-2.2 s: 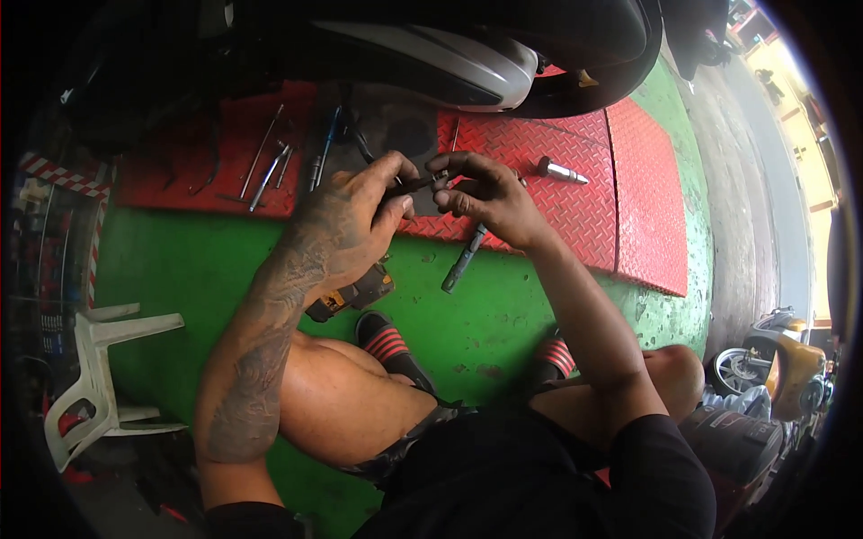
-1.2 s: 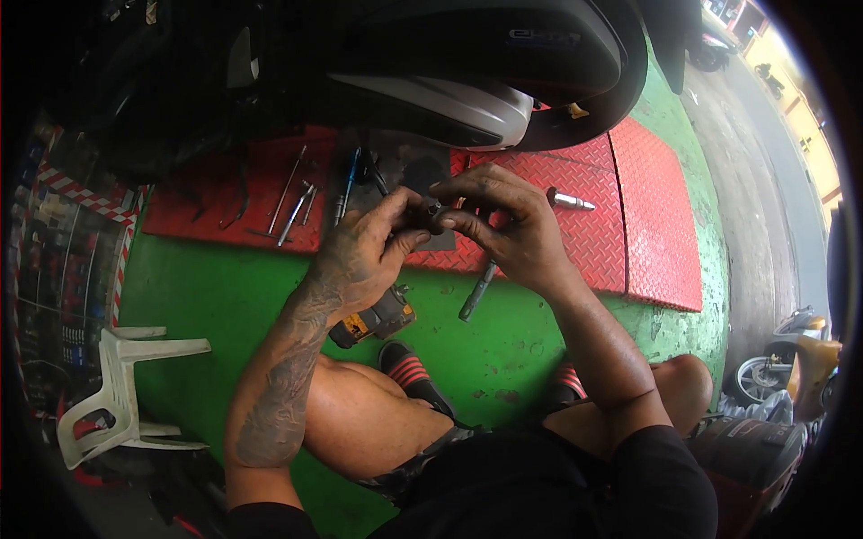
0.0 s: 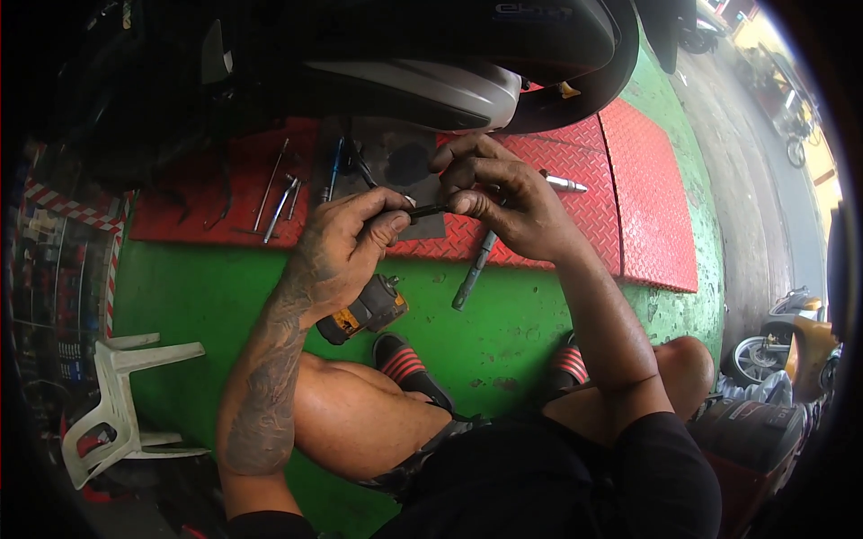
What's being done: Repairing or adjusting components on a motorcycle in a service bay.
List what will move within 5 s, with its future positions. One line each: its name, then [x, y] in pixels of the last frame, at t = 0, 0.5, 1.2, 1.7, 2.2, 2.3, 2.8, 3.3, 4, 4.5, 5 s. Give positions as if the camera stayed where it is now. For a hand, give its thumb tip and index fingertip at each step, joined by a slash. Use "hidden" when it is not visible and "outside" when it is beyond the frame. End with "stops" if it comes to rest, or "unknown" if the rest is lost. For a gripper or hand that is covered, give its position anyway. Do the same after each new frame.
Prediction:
long dark screwdriver bit: [425, 210] [406, 198] [408, 205] [402, 196] [384, 179] [388, 183] [407, 203] [396, 226] [471, 160] [484, 140] [496, 121]
left hand: [405, 218]/[404, 216] [402, 211]/[396, 198] [386, 213]/[387, 198] [379, 205]/[379, 204] [372, 193]/[366, 212] [381, 199]/[370, 223] [400, 219]/[389, 213] [395, 226]/[392, 221] [422, 247]/[416, 186] [431, 258]/[432, 197] [426, 262]/[427, 205]
right hand: [445, 212]/[447, 201] [467, 160]/[458, 180] [444, 217]/[444, 201] [428, 208]/[430, 194] [416, 187]/[434, 193] [420, 183]/[434, 186] [428, 164]/[433, 198] [408, 252]/[409, 219] [465, 158]/[460, 167] [464, 125]/[498, 115] [480, 130]/[500, 116]

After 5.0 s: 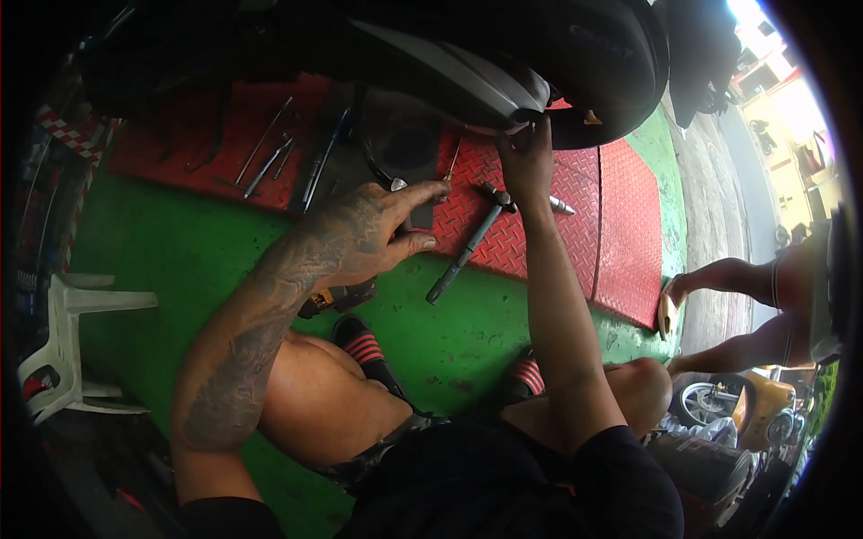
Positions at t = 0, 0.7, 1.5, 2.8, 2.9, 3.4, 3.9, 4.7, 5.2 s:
ball-peen hammer with blue-grey handle: [473, 244] [473, 244] [473, 244] [473, 244] [473, 244] [410, 209] [408, 163] [405, 162] [400, 167]
long dark screwdriver bit: [516, 128] [484, 142] [480, 143] [466, 139] [463, 140] [457, 142] stops
left hand: [430, 247]/[440, 191] [428, 251]/[436, 194] [408, 248]/[415, 204] [450, 250]/[445, 233] [454, 241]/[448, 228] [457, 231]/[450, 206] [404, 204]/[381, 165] [398, 199]/[381, 163] [395, 202]/[381, 173]
right hand: [499, 132]/[520, 124] [489, 146]/[477, 135] [487, 144]/[473, 131] [478, 130]/[461, 127] [473, 130]/[455, 131] [466, 124]/[448, 135] stops

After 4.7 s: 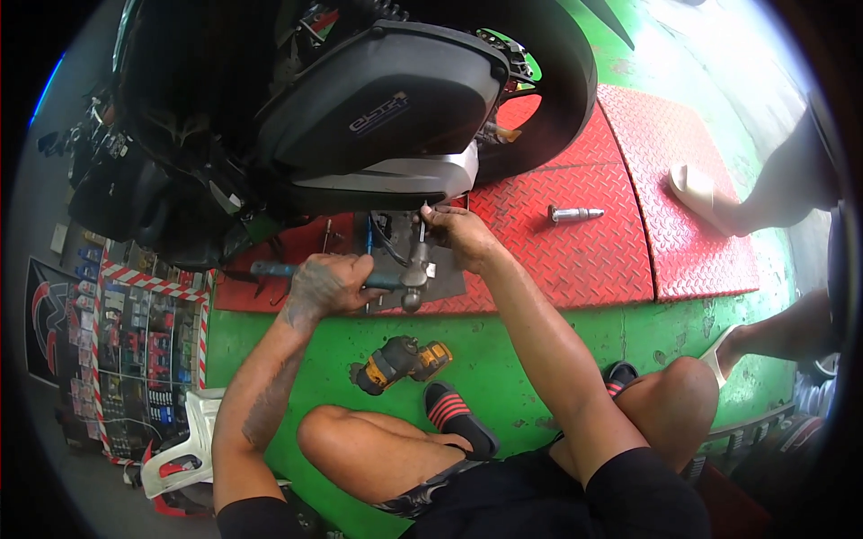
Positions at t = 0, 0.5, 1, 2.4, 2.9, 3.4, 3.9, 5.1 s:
ball-peen hammer with blue-grey handle: [364, 278] [365, 281] [362, 291] [359, 285] [356, 281] [356, 281] [362, 281] [379, 313]
left hand: [384, 299]/[357, 280] [387, 300]/[361, 287] [391, 307]/[362, 292] [386, 300]/[362, 286] [387, 298]/[364, 284] [387, 295]/[364, 285] [391, 296]/[367, 287] [402, 328]/[388, 308]

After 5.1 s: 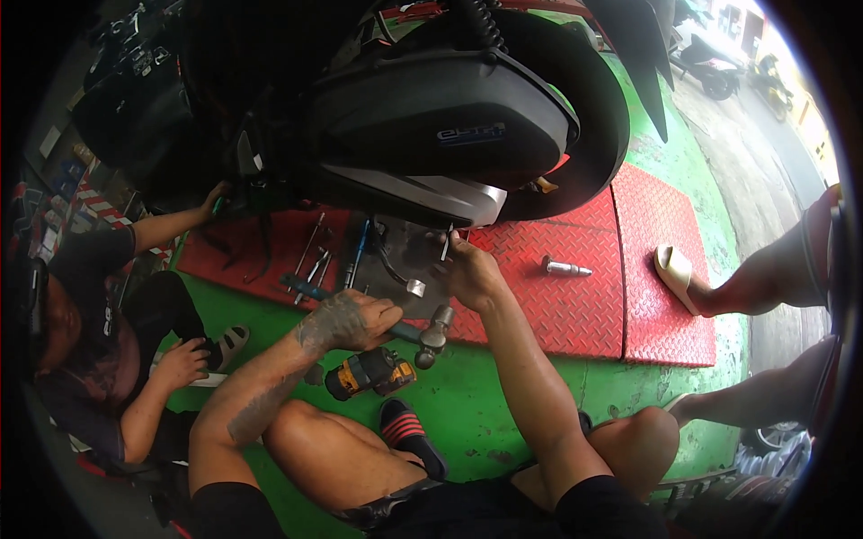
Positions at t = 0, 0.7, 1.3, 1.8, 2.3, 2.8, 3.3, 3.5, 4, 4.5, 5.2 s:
ball-peen hammer with blue-grey handle: [380, 319] [371, 291] [373, 305] [370, 302] [375, 295] [373, 296] [374, 295] [374, 292] [371, 285] [368, 281] [374, 304]
left hand: [393, 339]/[385, 316] [397, 320]/[369, 295] [404, 323]/[378, 296] [404, 323]/[373, 296] [408, 318]/[377, 292] [401, 313]/[370, 290] [406, 320]/[374, 293] [410, 318]/[377, 294] [407, 309]/[375, 292] [402, 308]/[371, 287] [401, 318]/[374, 298]

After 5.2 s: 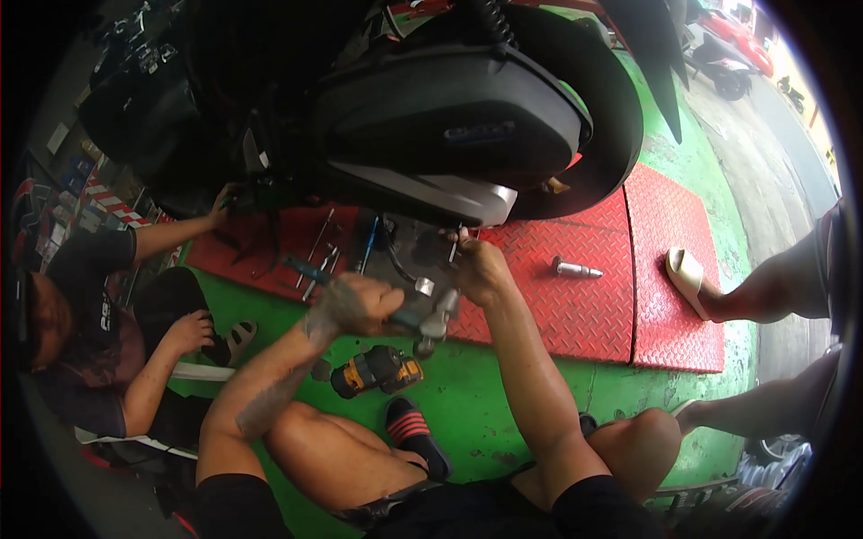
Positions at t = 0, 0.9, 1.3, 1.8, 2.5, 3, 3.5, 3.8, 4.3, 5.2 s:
ball-peen hammer with blue-grey handle: [380, 303] [380, 402] [383, 394] [389, 415] [378, 410] [400, 393] [439, 429] [350, 478] [447, 417] [422, 364]
silver manual impact driver: [576, 269] [576, 269] [570, 273] [441, 353] [439, 306] [443, 301] [441, 306] [440, 303] [440, 307] [430, 308]
left hand: [408, 319]/[380, 297] [414, 428]/[386, 399] [419, 432]/[392, 398] [418, 458]/[403, 418] [407, 447]/[384, 411] [432, 428]/[409, 401] [448, 440]/[435, 426] [395, 463]/[378, 447] [431, 412]/[452, 407] [436, 337]/[424, 345]
right hand: [463, 228]/[449, 230] [547, 255]/[552, 241] [572, 277]/[567, 271] [446, 380]/[442, 372] [437, 330]/[430, 325] [437, 325]/[429, 321] [443, 327]/[437, 323] [440, 320]/[440, 316] [449, 323]/[445, 313] [434, 321]/[429, 311]

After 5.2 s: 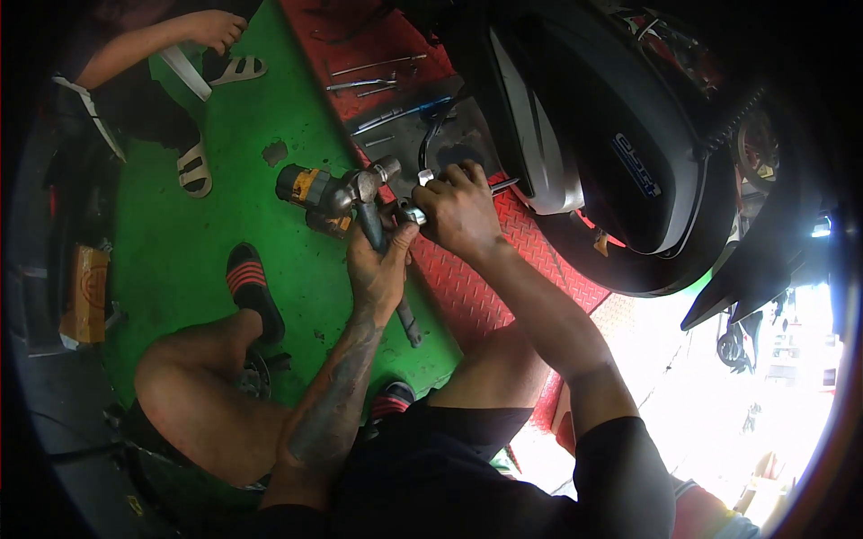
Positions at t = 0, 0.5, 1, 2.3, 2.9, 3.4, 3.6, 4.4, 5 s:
ball-peen hammer with blue-grey handle: [376, 236] [351, 298] [335, 303] [252, 333] [289, 324] [377, 305] [392, 302] [388, 296] [367, 302]
left hand: [411, 229]/[393, 224] [329, 277]/[360, 282] [279, 295]/[310, 292] [206, 315]/[254, 301] [250, 306]/[288, 300] [369, 277]/[386, 301] [386, 281]/[404, 302] [371, 273]/[391, 296] [364, 275]/[379, 303]
right hand: [418, 215]/[425, 204] [420, 216]/[428, 200] [422, 205]/[430, 196] [433, 221]/[440, 214] [439, 227]/[442, 219] [427, 216]/[432, 202] [429, 214]/[435, 202] [437, 218]/[437, 212] [445, 241]/[444, 230]

